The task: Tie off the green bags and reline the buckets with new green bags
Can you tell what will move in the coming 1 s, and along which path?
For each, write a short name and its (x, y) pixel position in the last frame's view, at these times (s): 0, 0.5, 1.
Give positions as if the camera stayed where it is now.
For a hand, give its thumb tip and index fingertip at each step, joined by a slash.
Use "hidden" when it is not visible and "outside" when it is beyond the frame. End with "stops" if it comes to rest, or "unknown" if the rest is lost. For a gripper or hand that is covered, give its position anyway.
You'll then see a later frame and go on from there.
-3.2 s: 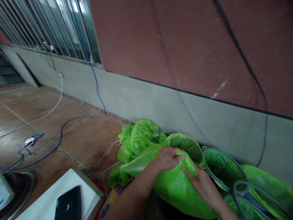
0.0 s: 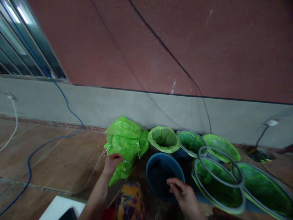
green mesh liner bag: (121, 167) (206, 197) outside
left hand: (123, 158)/(121, 159) (186, 193)/(189, 182) (164, 173)/(172, 164)
right hand: (171, 185)/(166, 183) (197, 183)/(185, 174) (263, 206)/(250, 195)

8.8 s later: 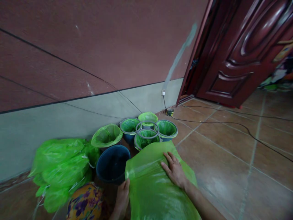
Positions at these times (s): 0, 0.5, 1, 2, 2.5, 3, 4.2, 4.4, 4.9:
green mesh liner bag: (159, 183) (160, 182) (164, 179) (158, 171) (159, 184) (162, 184) (183, 189) (178, 192) (146, 175)
left hand: (132, 179)/(134, 187) (129, 176)/(131, 180) (125, 166)/(123, 165) (109, 169)/(111, 167) (121, 170)/(123, 168) (139, 167)/(138, 159) (151, 182)/(145, 173) (148, 183)/(149, 179) (104, 166)/(103, 170)
right hand: (162, 163)/(163, 154) (173, 154)/(166, 161) (188, 149)/(186, 145) (215, 162)/(208, 158) (194, 160)/(194, 166) (183, 167)/(173, 170) (210, 177)/(205, 181) (211, 189)/(206, 188) (186, 170)/(185, 176)

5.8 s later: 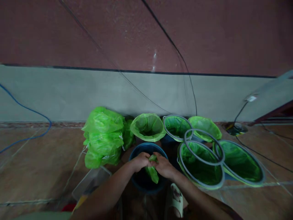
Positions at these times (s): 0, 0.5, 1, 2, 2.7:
green mesh liner bag: (152, 169) (149, 162) (153, 178) (150, 176) (149, 174)
left hand: (153, 167)/(152, 165) (139, 158)/(143, 155) (146, 156)/(150, 159) (153, 153)/(147, 146) (134, 152)/(136, 150)
right hand: (153, 163)/(152, 156) (163, 162)/(157, 158) (160, 163)/(158, 153) (156, 157)/(154, 156) (164, 161)/(164, 153)

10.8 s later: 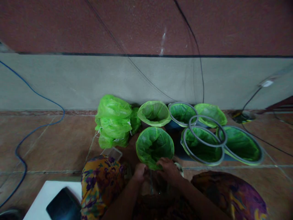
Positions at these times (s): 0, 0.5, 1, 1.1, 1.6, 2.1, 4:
green mesh liner bag: (155, 148) (154, 148) (154, 148) (154, 147) (159, 145) (159, 145) (156, 161)
blue plastic bucket: (155, 151) (154, 151) (155, 151) (154, 151) (160, 149) (159, 148) (155, 164)
right hand: (159, 170)/(157, 166) (160, 161)/(158, 163) (163, 169)/(160, 167) (164, 167)/(161, 168) (163, 159)/(162, 160) (155, 165)/(151, 160) (156, 180)/(154, 181)

